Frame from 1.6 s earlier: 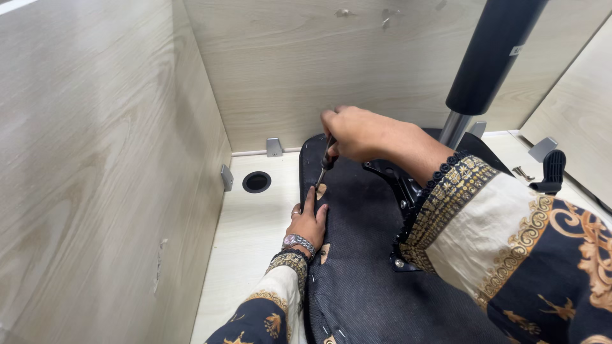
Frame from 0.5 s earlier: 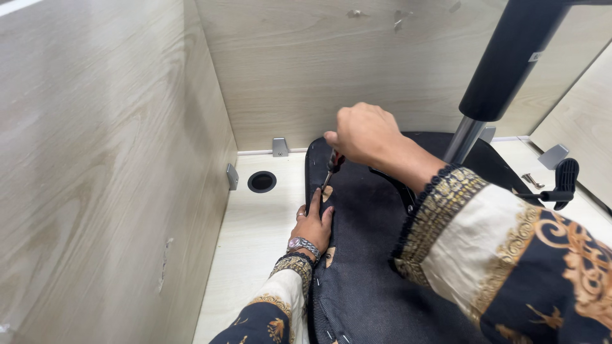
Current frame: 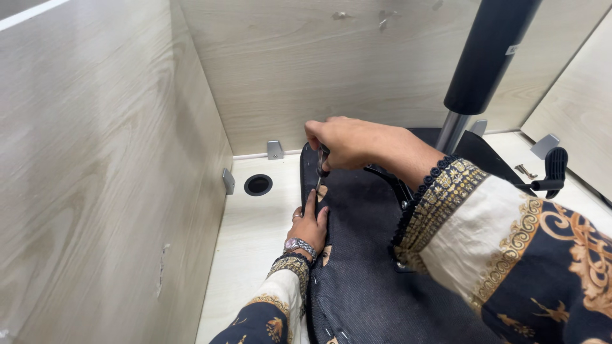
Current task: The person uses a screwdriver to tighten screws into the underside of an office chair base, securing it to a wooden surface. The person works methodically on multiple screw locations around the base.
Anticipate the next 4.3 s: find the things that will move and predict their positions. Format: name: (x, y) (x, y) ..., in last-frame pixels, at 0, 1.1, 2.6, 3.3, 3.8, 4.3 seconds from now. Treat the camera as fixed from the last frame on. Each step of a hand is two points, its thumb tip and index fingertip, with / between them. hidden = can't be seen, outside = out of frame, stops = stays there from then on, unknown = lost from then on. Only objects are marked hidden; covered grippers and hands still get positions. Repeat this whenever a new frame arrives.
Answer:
right hand: (324, 172)/(318, 147) (322, 162)/(331, 143) (318, 162)/(351, 145) (318, 162)/(344, 146) (334, 165)/(331, 142) (319, 151)/(329, 135)

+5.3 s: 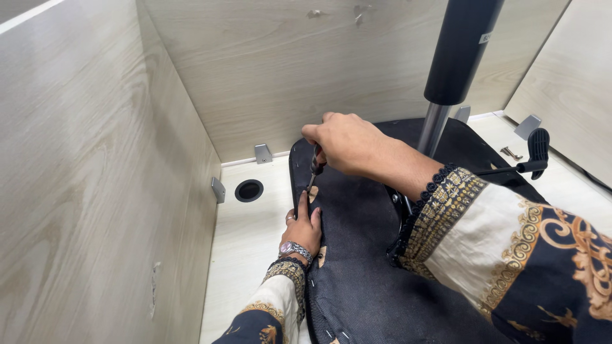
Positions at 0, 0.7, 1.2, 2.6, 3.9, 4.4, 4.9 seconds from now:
red and black screwdriver: (318, 162) (330, 165) (347, 206) (341, 218) (341, 220) (331, 229) (343, 197)
small silver screw: hidden hidden hidden (303, 249) (325, 243) stops
left hand: (317, 208)/(302, 191) (316, 209)/(302, 191) (316, 213)/(292, 195) (301, 252)/(302, 246) (324, 252)/(319, 244) (324, 253)/(322, 242) (328, 247)/(320, 243)
right hand: (315, 158)/(318, 144) (324, 169)/(340, 135) (356, 217)/(363, 212) (339, 233)/(341, 240) (340, 231)/(341, 238) (334, 243)/(333, 241) (344, 198)/(364, 168)

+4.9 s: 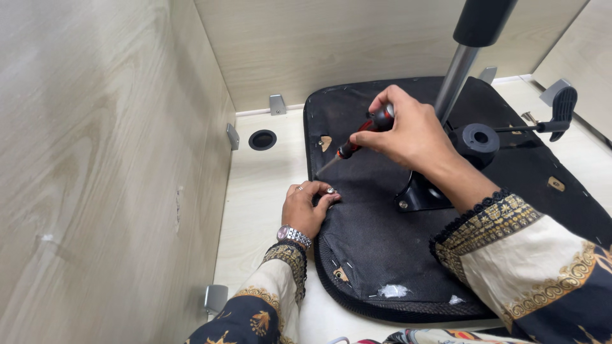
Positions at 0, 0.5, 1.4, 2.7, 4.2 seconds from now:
red and black screwdriver: (355, 141) (353, 123) (340, 125) (336, 125) (334, 130)
right hand: (356, 141)/(378, 113) (344, 98)/(368, 84) (327, 103)/(346, 86) (325, 100)/(339, 70) (328, 109)/(322, 78)

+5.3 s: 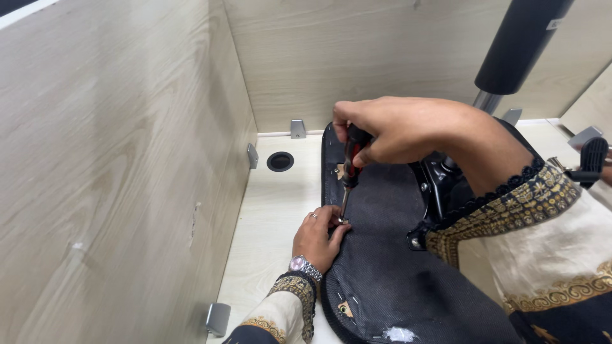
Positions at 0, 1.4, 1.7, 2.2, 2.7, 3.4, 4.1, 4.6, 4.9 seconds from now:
red and black screwdriver: (352, 167) (343, 169) (342, 169) (342, 169) (370, 152) (369, 193) (363, 212) stops
left hand: (348, 227)/(338, 214) (347, 223)/(338, 214) (349, 223)/(336, 224) (342, 221)/(341, 213) (343, 221)/(339, 211) (348, 222)/(344, 221) (353, 225)/(353, 222) (345, 224)/(349, 214) (357, 229)/(351, 226)
right hand: (357, 164)/(353, 140) (332, 159)/(350, 134) (319, 159)/(331, 111) (331, 159)/(346, 127) (369, 113)/(387, 103) (384, 191)/(407, 188) (370, 232)/(380, 213) stops

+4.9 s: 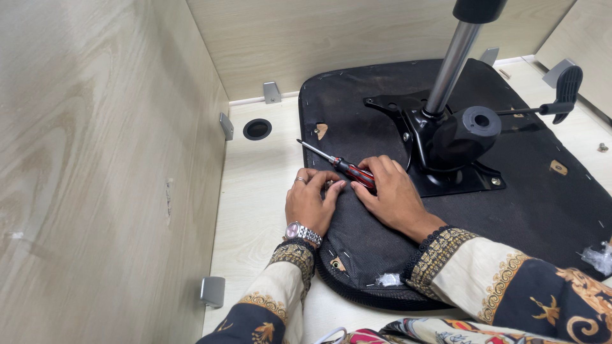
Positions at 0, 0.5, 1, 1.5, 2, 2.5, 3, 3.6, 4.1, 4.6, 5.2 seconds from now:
left hand: (341, 185)/(335, 183) (332, 183)/(338, 169) (329, 180)/(331, 169) (331, 180)/(332, 167) (330, 178)/(330, 169) (330, 179)/(327, 166) (331, 176)/(322, 164) (328, 180)/(327, 170) (327, 178)/(323, 168) (329, 181)/(332, 165) (332, 181)/(317, 166)

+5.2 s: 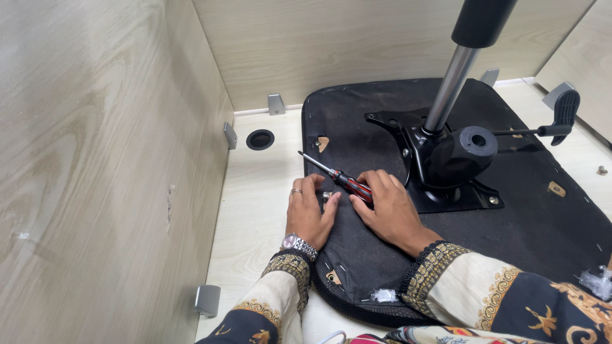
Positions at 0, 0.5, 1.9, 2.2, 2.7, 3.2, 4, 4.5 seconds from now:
red and black screwdriver: (343, 180) (345, 179) (344, 179) (344, 179) (347, 180) (348, 182) (364, 158) (354, 154)
left hand: (333, 194)/(319, 179) (329, 196)/(315, 183) (330, 195)/(325, 194) (341, 197)/(319, 191) (341, 201)/(315, 188) (330, 197)/(331, 194) (336, 199)/(316, 188) (330, 199)/(328, 194)
right hand: (352, 198)/(361, 180) (352, 199)/(362, 182) (352, 199)/(362, 181) (353, 199)/(363, 180) (354, 199)/(365, 180) (356, 200)/(365, 179) (378, 135)/(393, 105) (356, 128)/(369, 100)

